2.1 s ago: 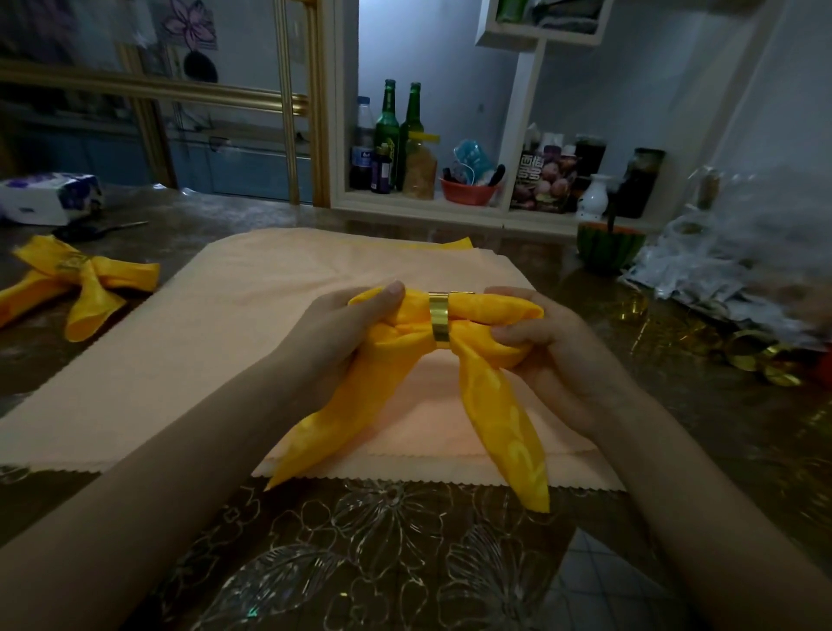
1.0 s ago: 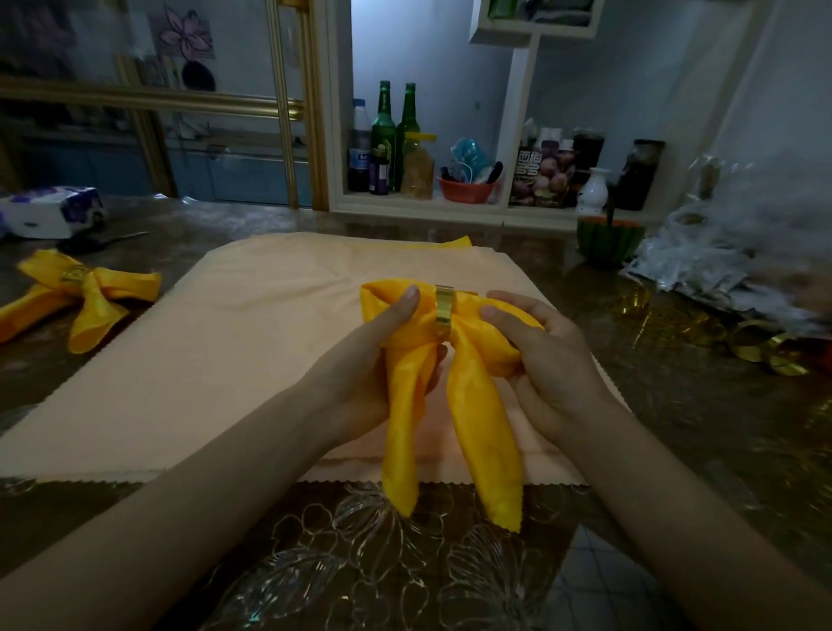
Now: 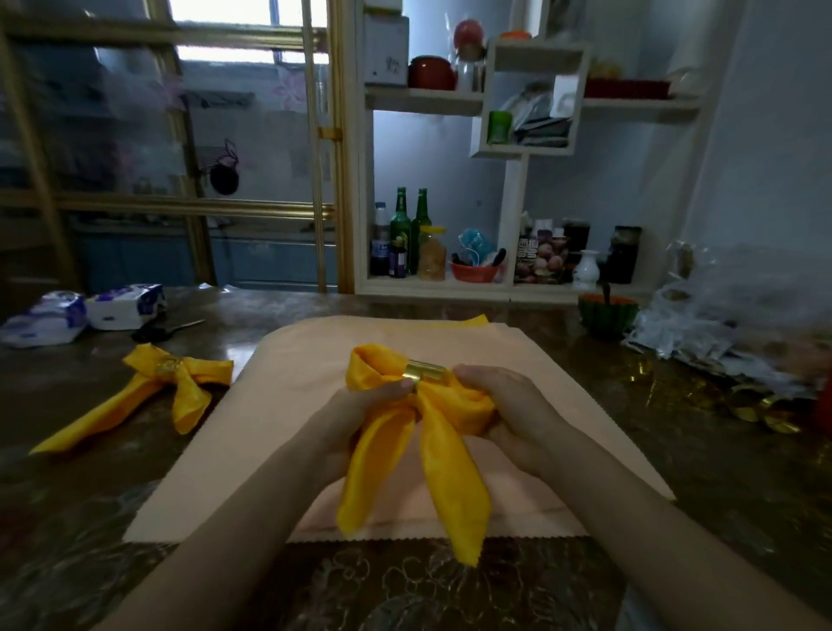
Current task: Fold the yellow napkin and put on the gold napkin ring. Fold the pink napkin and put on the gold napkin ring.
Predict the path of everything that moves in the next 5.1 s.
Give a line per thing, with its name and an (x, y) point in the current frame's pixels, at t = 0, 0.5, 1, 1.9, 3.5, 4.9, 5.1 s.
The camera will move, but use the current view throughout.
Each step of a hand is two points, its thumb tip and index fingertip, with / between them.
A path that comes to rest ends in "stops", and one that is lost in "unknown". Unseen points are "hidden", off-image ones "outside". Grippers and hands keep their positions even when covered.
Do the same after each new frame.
yellow napkin bow with gold ring: (421, 390) (132, 442) (108, 450) (125, 413) (115, 414) stops
pink napkin: (397, 403) (397, 403) (397, 403) (397, 403) (416, 438) (409, 480) (416, 481)
left hand: (402, 391)/(392, 391) (102, 427)/(78, 442) (110, 438)/(67, 493) (132, 492)/(74, 433) (409, 351)/(379, 345) (416, 438)/(382, 422) (373, 453)/(346, 434)
right hand: (443, 372)/(445, 372) (166, 444)/(197, 414) (103, 494)/(98, 479) (380, 465)/(361, 462) (614, 368)/(606, 358) (569, 449)/(542, 459) (527, 450)/(511, 450)

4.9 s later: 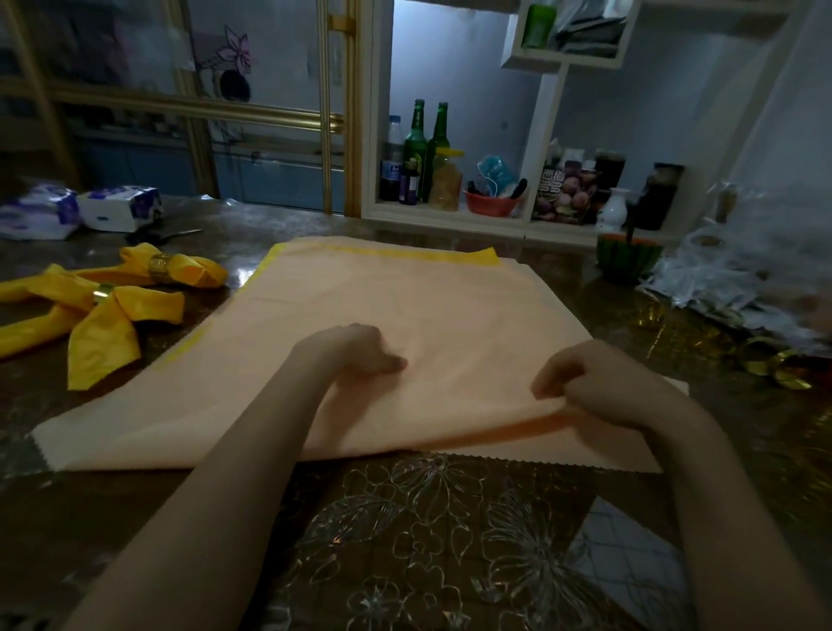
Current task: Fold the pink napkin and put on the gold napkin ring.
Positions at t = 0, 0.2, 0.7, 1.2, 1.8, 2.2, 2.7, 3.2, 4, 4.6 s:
pink napkin: (390, 397) (397, 399) (384, 367) (417, 373) (419, 382) (417, 373) (427, 374) (427, 374) (414, 375) (416, 379)
left hand: (401, 358)/(370, 341) (355, 367)/(330, 348) (334, 319)/(307, 290) (404, 348)/(378, 350) (416, 381)/(398, 343) (401, 364)/(395, 348) (445, 409)/(427, 355) (365, 306)/(359, 297) (407, 279)/(393, 274) (398, 290)/(399, 274)
right hand: (557, 380)/(526, 386) (513, 377)/(497, 377) (466, 374)/(460, 353) (483, 393)/(465, 386) (447, 395)/(450, 359) (442, 380)/(445, 348) (471, 397)/(473, 360) (497, 343)/(502, 312) (461, 301)/(477, 307) (464, 319)/(473, 307)

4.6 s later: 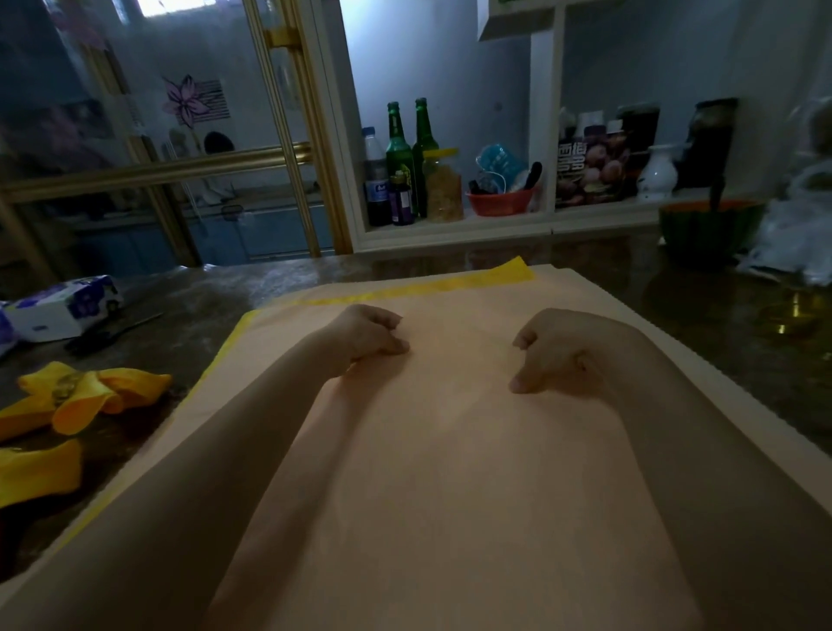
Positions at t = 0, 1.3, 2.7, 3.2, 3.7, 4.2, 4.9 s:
pink napkin: (455, 475) (441, 508) (443, 515) (439, 517) (440, 517) (442, 529) (442, 512)
left hand: (403, 350)/(402, 324) (398, 363)/(401, 354) (415, 380)/(416, 378) (412, 384)/(413, 376) (404, 395)/(405, 371) (427, 413)/(393, 422) (394, 415)/(403, 410)
right hand: (508, 383)/(515, 355) (440, 373)/(445, 357) (451, 382)/(443, 380) (462, 386)/(447, 387) (462, 400)/(459, 377) (467, 412)/(458, 409) (469, 435)/(453, 397)

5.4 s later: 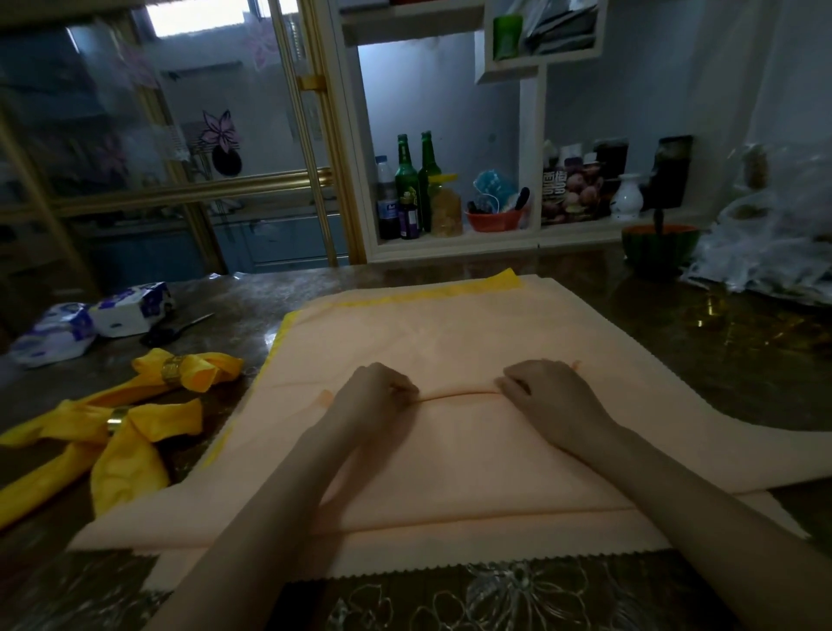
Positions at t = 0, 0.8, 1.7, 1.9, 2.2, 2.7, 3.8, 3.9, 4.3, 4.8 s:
pink napkin: (455, 449) (456, 452) (463, 462) (457, 466) (455, 462) (464, 468) (485, 459) (489, 458) (499, 472) (509, 475)
left hand: (405, 390)/(413, 388) (408, 394)/(411, 391) (409, 414)/(410, 412) (427, 414)/(396, 430) (422, 402)/(418, 397) (421, 430)/(428, 419) (447, 437)/(443, 426) (447, 438)/(451, 420) (489, 461)/(480, 443) (496, 488)/(481, 460)
right hand: (497, 375)/(506, 393) (510, 381)/(500, 376) (505, 403)/(496, 399) (491, 408)/(492, 410) (498, 402)/(488, 391) (516, 420)/(494, 417) (515, 434)/(505, 428) (517, 434)/(505, 415) (523, 467)/(514, 452) (519, 429)/(521, 392)

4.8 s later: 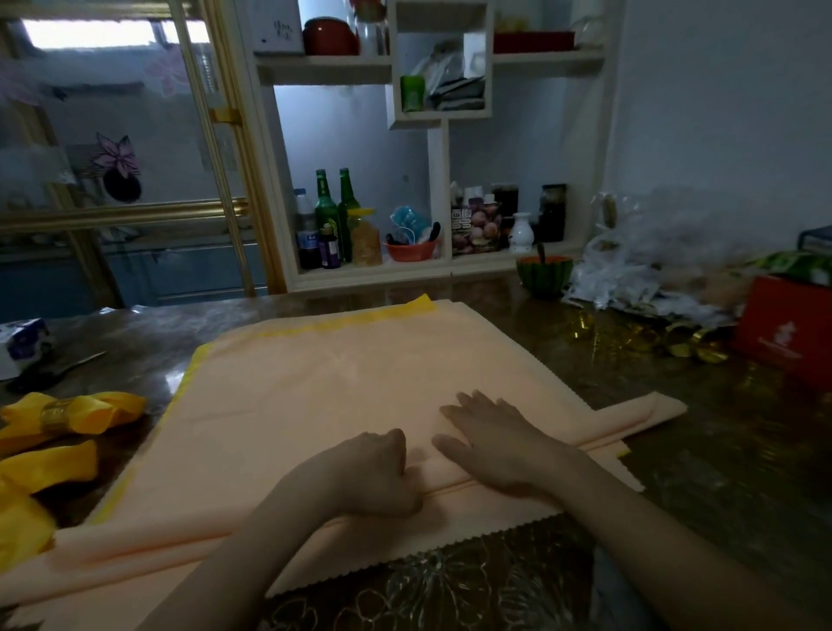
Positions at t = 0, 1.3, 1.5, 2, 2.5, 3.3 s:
pink napkin: (429, 477) (476, 497) (437, 502) (421, 497) (397, 491) (415, 445)
left hand: (415, 488)/(402, 466) (455, 468)/(461, 493) (469, 439)/(462, 497) (456, 498)/(465, 485) (391, 472)/(394, 470) (357, 448)/(345, 444)
right hand: (436, 434)/(439, 402) (569, 509)/(559, 500) (455, 564)/(468, 572) (437, 486)/(427, 475) (440, 494)/(440, 486) (467, 464)/(469, 449)

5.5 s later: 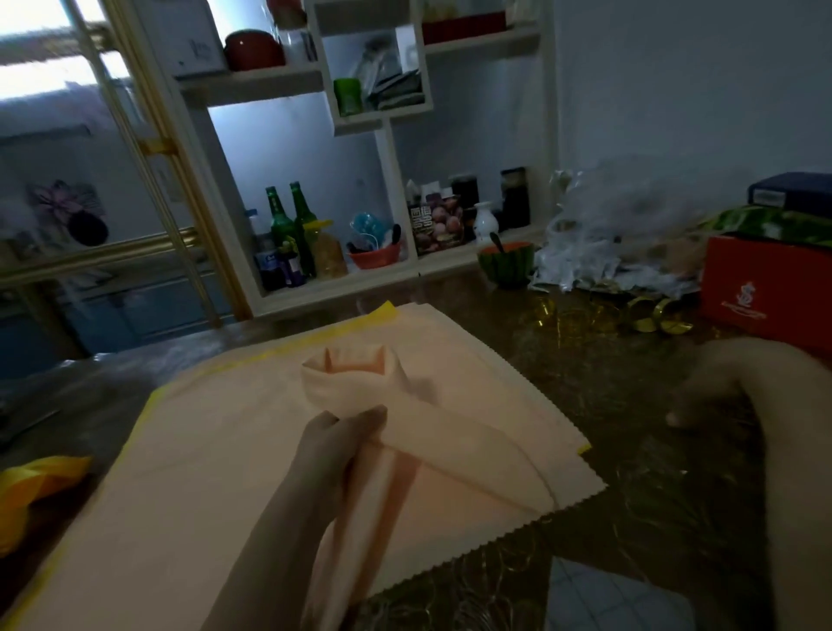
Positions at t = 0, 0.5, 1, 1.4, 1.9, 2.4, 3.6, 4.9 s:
pink napkin: hidden (396, 442) (402, 450) (412, 453) (417, 451) (410, 445) (419, 435) (397, 465)
patterned gold napkin ring: hidden (476, 392) (478, 428) (489, 423) (453, 408) (443, 432) (411, 418) (411, 440)

